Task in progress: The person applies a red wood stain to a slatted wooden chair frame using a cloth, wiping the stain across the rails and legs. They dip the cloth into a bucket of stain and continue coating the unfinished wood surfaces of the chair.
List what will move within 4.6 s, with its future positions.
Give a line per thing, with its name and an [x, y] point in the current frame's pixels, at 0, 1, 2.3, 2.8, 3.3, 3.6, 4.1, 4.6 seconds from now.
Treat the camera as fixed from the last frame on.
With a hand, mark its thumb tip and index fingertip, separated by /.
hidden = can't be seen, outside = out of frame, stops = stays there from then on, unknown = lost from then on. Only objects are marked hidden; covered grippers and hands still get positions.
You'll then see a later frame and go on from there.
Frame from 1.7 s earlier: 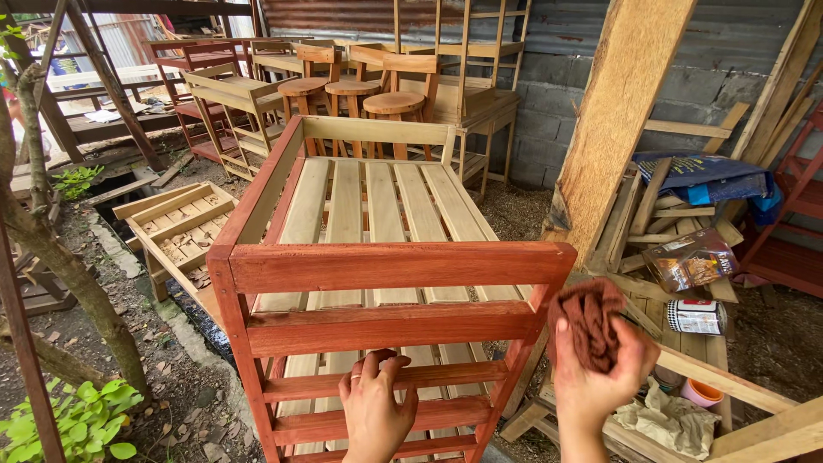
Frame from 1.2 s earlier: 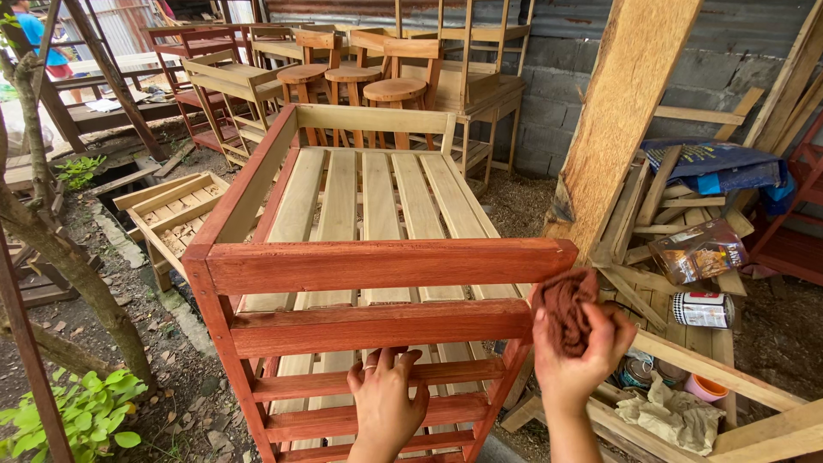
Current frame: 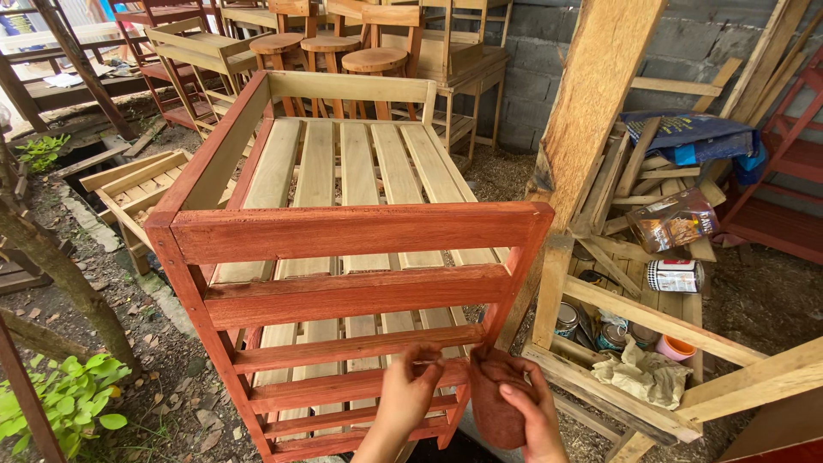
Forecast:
red-brown staining cloth: [496, 399] [484, 371] [496, 375] [508, 371] [497, 374] [502, 379] [502, 394] [492, 390]
left hand: [439, 361]/[439, 349] [434, 332]/[427, 348] [500, 350]/[478, 315] [494, 338]/[482, 310] [475, 349]/[464, 313] [478, 352]/[477, 320] [481, 372]/[465, 355] [461, 368]/[465, 330]
right hand: [504, 389]/[507, 362] [524, 388]/[499, 342] [520, 373]/[498, 369] [530, 365]/[509, 364] [514, 365]/[496, 365] [516, 368]/[499, 369] [503, 372]/[483, 368] [495, 381]/[479, 376]

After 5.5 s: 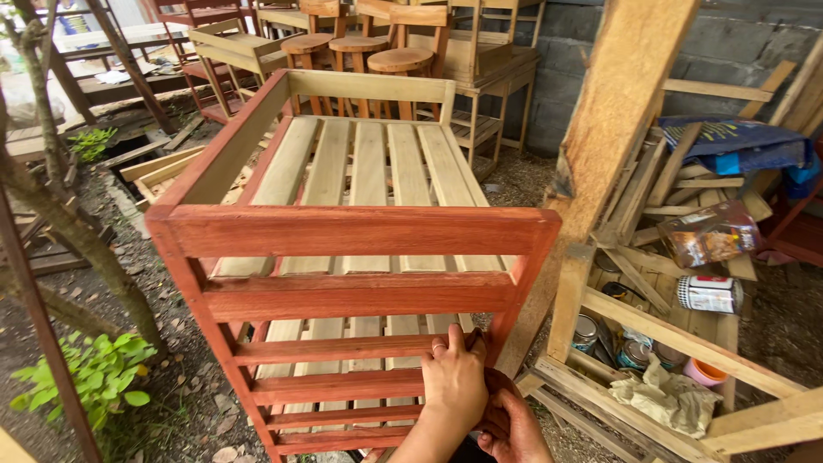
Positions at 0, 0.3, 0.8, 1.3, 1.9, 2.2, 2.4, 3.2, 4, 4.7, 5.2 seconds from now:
red-brown staining cloth: [495, 396] [450, 393] [291, 401] [321, 400] [452, 403] [495, 412] [506, 412] [479, 410] [477, 418] [504, 363] [334, 376]
left hand: [476, 383]/[473, 344] [436, 383]/[422, 342] [256, 381]/[253, 339] [284, 375]/[285, 340] [434, 373]/[429, 340] [480, 376]/[477, 357] [488, 386]/[483, 370] [439, 395]/[434, 384] [449, 374]/[470, 375] [363, 396]/[366, 383] [256, 418]/[237, 403]
right hand: [496, 389]/[480, 372] [450, 382]/[440, 371] [292, 395]/[285, 386] [321, 385]/[312, 386] [451, 389]/[442, 374] [493, 403]/[484, 380] [504, 404]/[494, 383] [520, 412]/[518, 397] [503, 394]/[478, 379] [478, 353]/[526, 360] [302, 379]/[357, 366]

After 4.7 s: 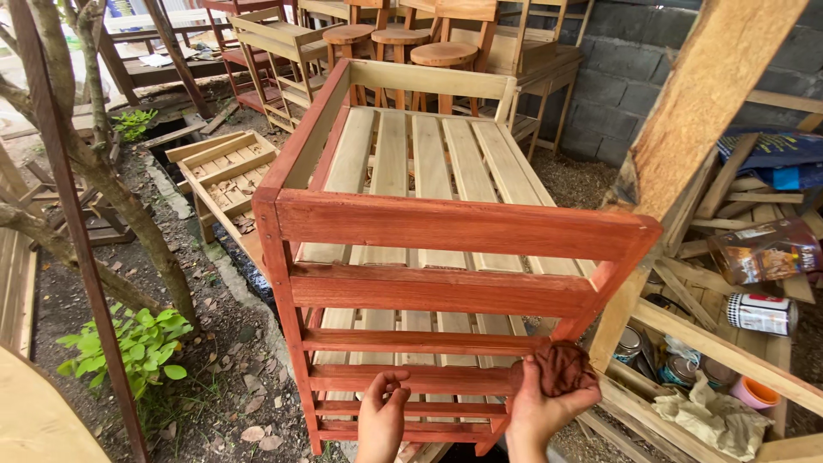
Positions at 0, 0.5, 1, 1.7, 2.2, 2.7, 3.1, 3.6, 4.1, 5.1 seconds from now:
red-brown staining cloth: [556, 368] [384, 366] [285, 378] [520, 368] [558, 393] [463, 397] [288, 406] [319, 408] [546, 406] [380, 425]
left hand: [406, 389]/[408, 376] [303, 401]/[284, 385] [235, 397]/[203, 386] [397, 364]/[391, 353] [375, 377]/[375, 365] [312, 412]/[311, 398] [247, 442]/[240, 429] [276, 421]/[271, 406] [357, 397]/[359, 385] [349, 413]/[358, 397]
right hand: [529, 356]/[579, 367] [353, 367]/[407, 359] [270, 395]/[278, 361] [508, 378]/[522, 347] [537, 386]/[581, 393] [436, 395]/[484, 395] [270, 425]/[300, 387] [313, 424]/[320, 395] [532, 409]/[566, 398] [423, 421]/[419, 413]

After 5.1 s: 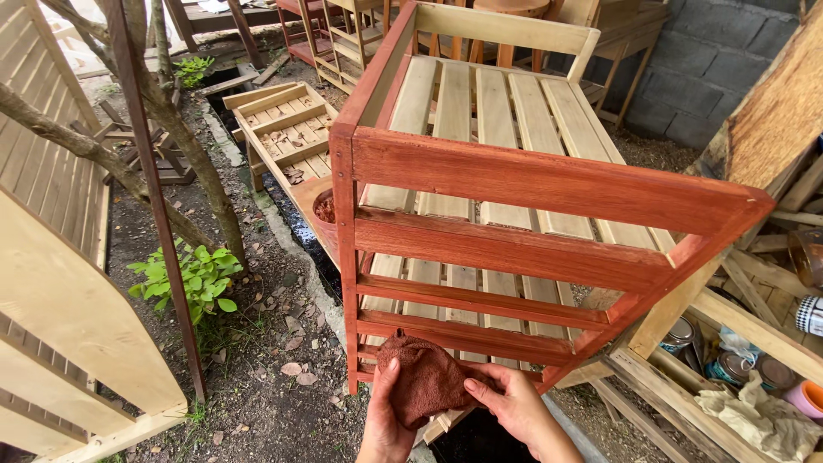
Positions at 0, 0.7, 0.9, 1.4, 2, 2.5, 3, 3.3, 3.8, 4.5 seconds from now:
red-brown staining cloth: [423, 379] [446, 384] [450, 380] [482, 380] [512, 388] [532, 416] [518, 407] [527, 412] [523, 402] [517, 401]
left hand: [396, 364]/[403, 350] [413, 374]/[428, 355] [410, 372]/[431, 348] [447, 369]/[446, 349] [481, 370]/[474, 357] [532, 401]/[503, 394] [506, 388]/[479, 387] [524, 396]/[494, 381] [530, 396]/[502, 382] [523, 388]/[494, 371]
right hand: [465, 382]/[460, 373] [499, 367]/[508, 352] [512, 375]/[501, 386] [547, 375]/[540, 383] [574, 392]/[569, 386] [545, 392]/[558, 361] [539, 375]/[567, 355] [547, 377]/[569, 346] [544, 370]/[562, 351] [539, 375]/[559, 350]

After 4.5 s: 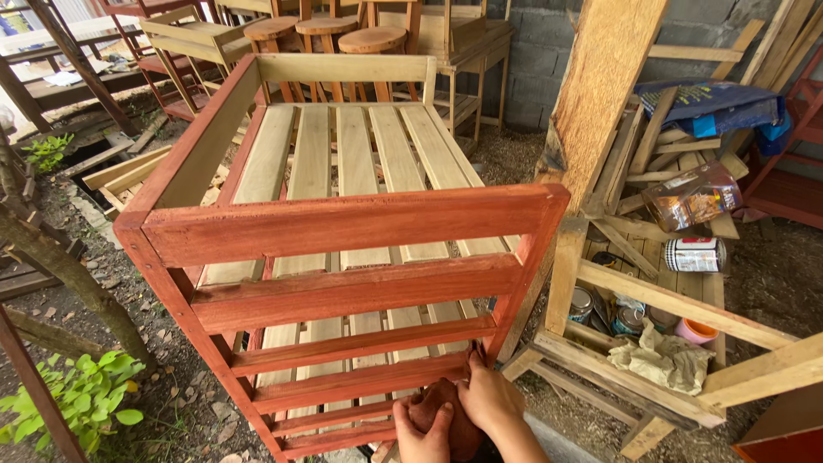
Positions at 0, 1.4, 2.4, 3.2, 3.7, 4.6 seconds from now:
red-brown staining cloth: [446, 414] [468, 399] [462, 379] [494, 325] [485, 335] [485, 318]
left hand: [449, 400]/[419, 392] [460, 382]/[434, 370] [463, 359]/[427, 351] [486, 308]/[466, 290] [467, 316]/[445, 305] [476, 298]/[457, 288]
right hand: [460, 381]/[474, 351] [490, 371]/[492, 333] [484, 358]/[493, 320] [519, 285]/[536, 234] [496, 292]/[520, 256] [508, 264]/[523, 247]

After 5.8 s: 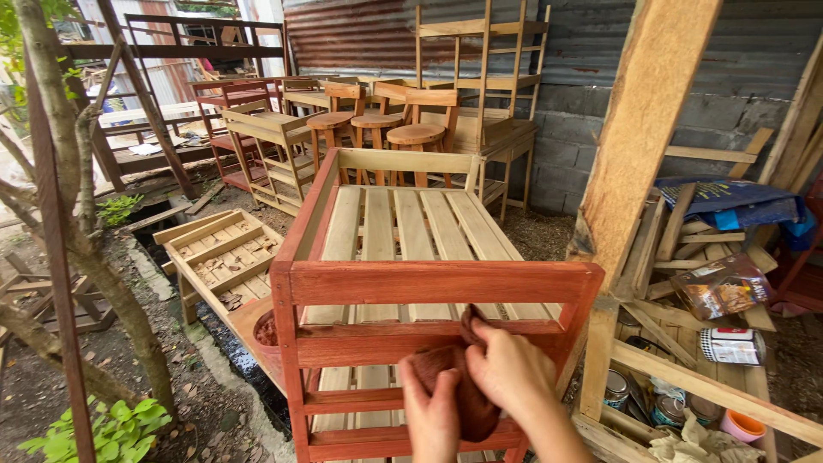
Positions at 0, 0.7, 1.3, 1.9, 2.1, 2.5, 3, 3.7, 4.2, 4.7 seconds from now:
red-brown staining cloth: [457, 386] [449, 386] [277, 411] [313, 399] [323, 417] [315, 393] [311, 385] [262, 378] [284, 422] [223, 341]
left hand: [447, 369]/[427, 351] [441, 366]/[411, 349] [263, 394]/[245, 391] [299, 382]/[280, 376] [310, 394]/[293, 387] [300, 372]/[281, 368] [309, 375]/[284, 367] [257, 373]/[231, 369] [283, 417]/[267, 408] [203, 345]/[174, 340]
right hand: [476, 351]/[478, 326] [462, 349]/[468, 319] [296, 360]/[303, 326] [319, 354]/[305, 329] [335, 381]/[316, 360] [310, 345]/[307, 320] [321, 359]/[311, 322] [289, 366]/[298, 318] [317, 422]/[312, 369] [272, 307]/[273, 271]

